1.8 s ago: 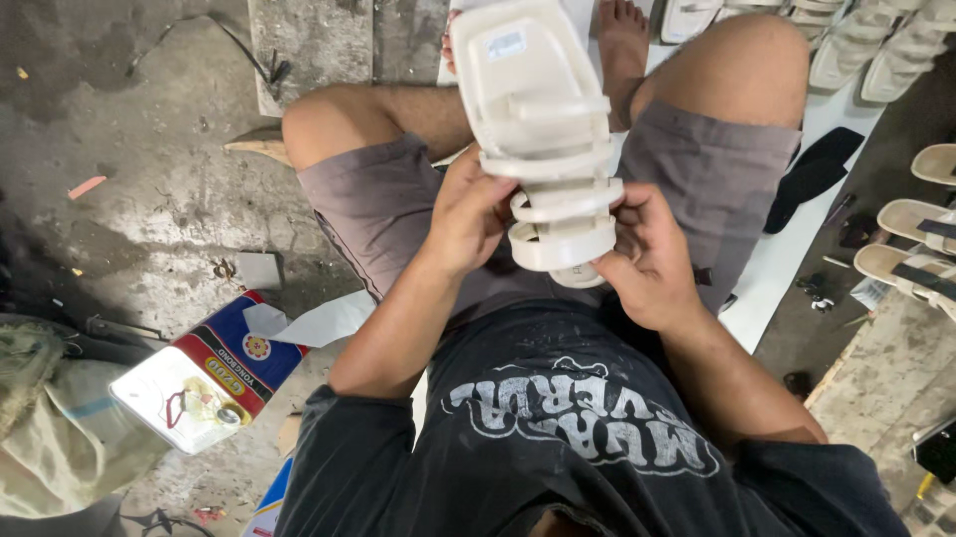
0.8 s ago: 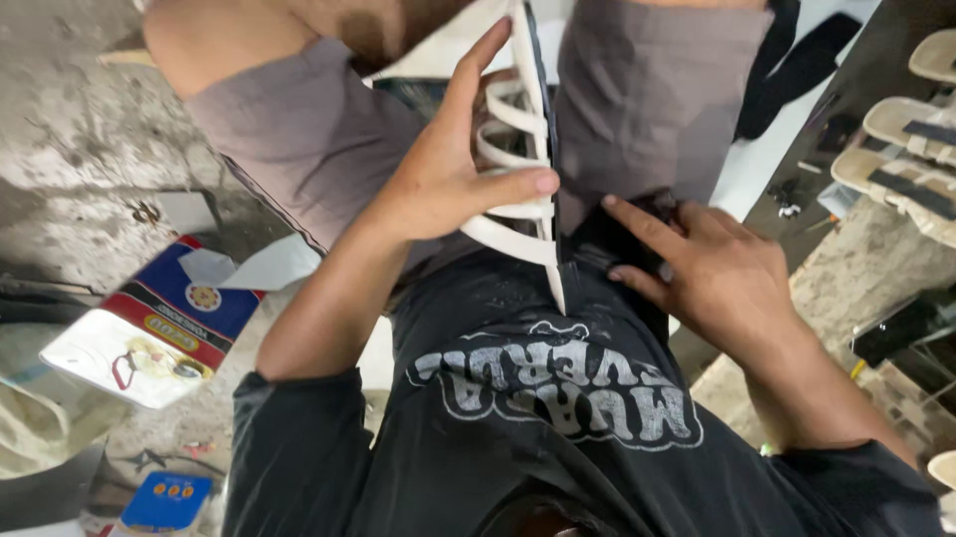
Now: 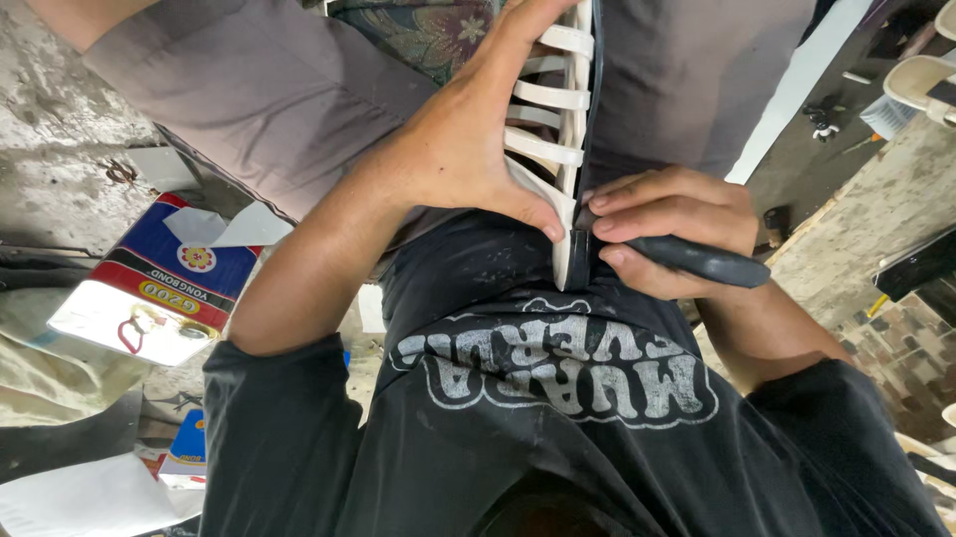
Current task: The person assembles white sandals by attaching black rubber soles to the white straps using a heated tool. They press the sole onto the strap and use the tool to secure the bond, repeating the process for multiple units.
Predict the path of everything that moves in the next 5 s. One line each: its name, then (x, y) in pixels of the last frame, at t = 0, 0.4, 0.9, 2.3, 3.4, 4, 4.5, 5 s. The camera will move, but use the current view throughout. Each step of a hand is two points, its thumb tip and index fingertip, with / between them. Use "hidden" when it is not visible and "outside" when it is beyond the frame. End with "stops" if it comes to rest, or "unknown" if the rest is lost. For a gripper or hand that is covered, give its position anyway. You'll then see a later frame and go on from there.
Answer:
white strappy sandal with black sole: (565, 119) (574, 130) (562, 131) (594, 149) (566, 142) (585, 146) stops
black-handled hammer: (672, 251) (681, 242) (691, 240) (708, 257) (698, 207) (726, 243) (752, 218) (759, 215)
left hand: (555, 236)/(559, 6) (551, 249)/(563, 30) (546, 245)/(531, 8) (579, 225)/(609, 49) (545, 210)/(534, 3) (567, 218)/(586, 49) (579, 202)/(621, 70) (589, 226)/(598, 18)
right hand: (601, 247)/(605, 224) (609, 248)/(609, 227) (608, 257)/(606, 234) (619, 268)/(618, 242) (623, 237)/(614, 213) (627, 261)/(627, 234) (647, 254)/(643, 228) (650, 240)/(651, 215)

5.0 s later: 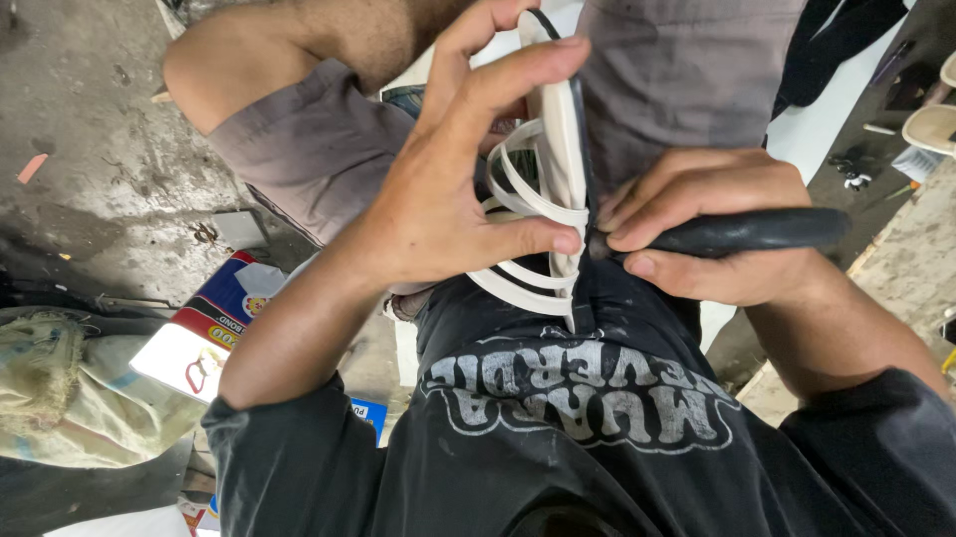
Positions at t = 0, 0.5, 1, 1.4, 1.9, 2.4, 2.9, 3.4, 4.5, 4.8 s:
white strappy sandal with black sole: (559, 179) (570, 179) (577, 193) (583, 143) (570, 179) (572, 193) (533, 223) (516, 221) (503, 171) (514, 174)
black-handled hammer: (717, 234) (730, 233) (752, 234) (813, 192) (777, 212) (813, 249) (668, 257) (653, 276) (630, 294) (658, 264)
left hand: (569, 250)/(548, 87) (583, 241)/(569, 99) (593, 235)/(594, 106) (593, 182)/(587, 41) (588, 191)/(598, 144) (585, 243)/(597, 93) (555, 271)/(581, 195) (548, 288)/(573, 234) (509, 209)/(418, 54) (528, 265)/(499, 100)
right hand: (627, 261)/(625, 238) (633, 254)/(635, 229) (656, 258)/(654, 232) (675, 206)/(684, 172) (664, 232)/(667, 197) (664, 276)/(666, 245) (602, 274)/(600, 255) (591, 292)/(588, 272) (559, 288)/(595, 242) (592, 282)/(589, 255)

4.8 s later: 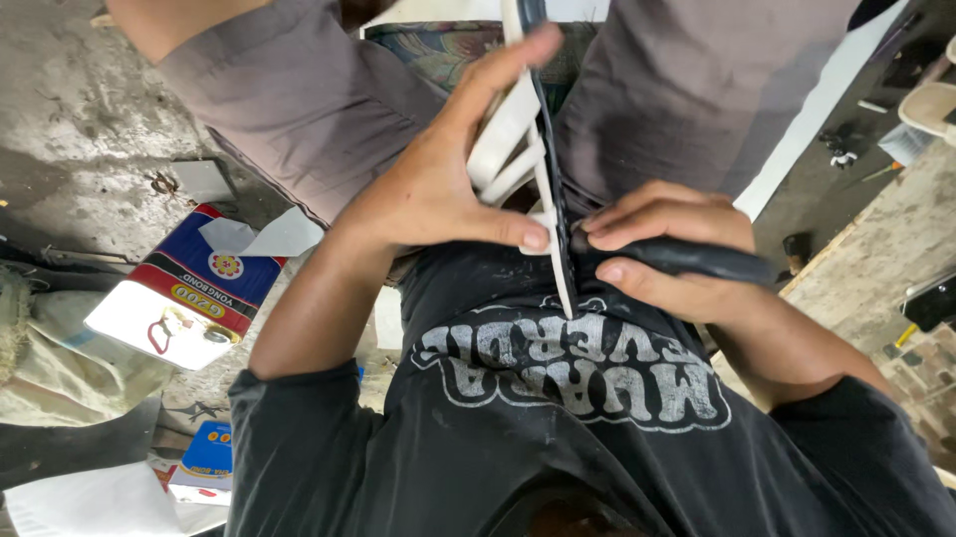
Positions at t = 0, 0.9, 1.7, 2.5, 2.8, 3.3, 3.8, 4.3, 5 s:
white strappy sandal with black sole: (532, 149) (544, 169) (552, 192) (561, 194) (556, 182) (542, 204) (550, 203) (559, 200) (567, 207)
black-handled hammer: (675, 257) (688, 282) (697, 261) (706, 242) (709, 229) (704, 231) (698, 215) (712, 197) (743, 202)
left hand: (537, 251)/(523, 62) (560, 282)/(564, 124) (553, 283)/(588, 164) (560, 276)/(601, 173) (527, 255)/(533, 58) (545, 242)/(530, 72) (549, 232)/(545, 73) (550, 213)/(545, 65) (554, 201)/(560, 76)
right hand: (603, 272)/(602, 243) (610, 308)/(607, 284) (628, 301)/(616, 281) (620, 266)/(616, 243) (624, 250)/(617, 228) (606, 277)/(606, 258) (607, 255)/(600, 236) (608, 229)/(608, 209) (634, 231)/(630, 203)

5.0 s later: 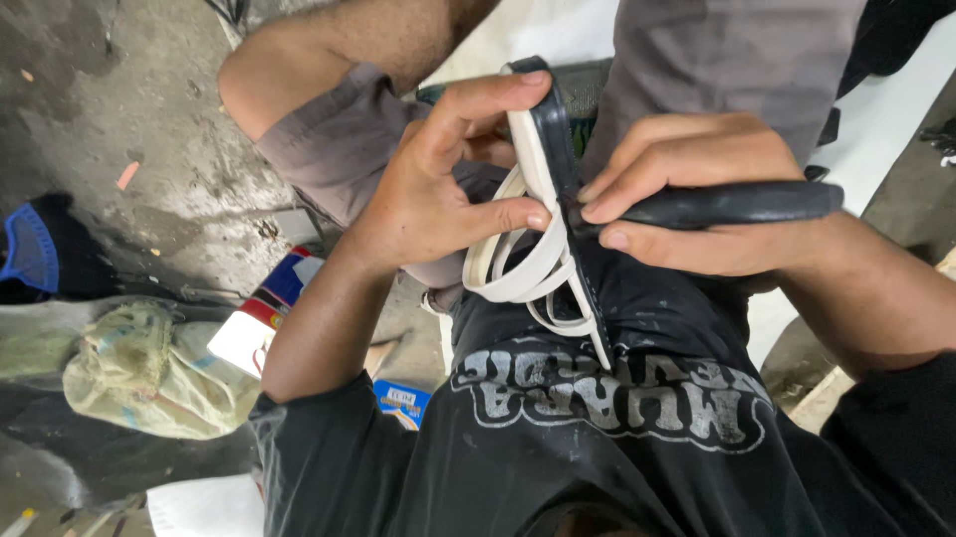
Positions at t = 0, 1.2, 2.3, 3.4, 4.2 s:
white strappy sandal with black sole: (547, 224) (548, 234) (589, 36) (549, 170) outside
black-handled hammer: (705, 206) (744, 162) (727, 262) stops
left hand: (538, 219)/(519, 107) (537, 209)/(529, 121) (447, 20)/outside (514, 97)/(536, 7) outside
right hand: (612, 242)/(603, 215) (608, 213)/(598, 180) (608, 241)/(614, 144) (601, 239)/(602, 219) outside

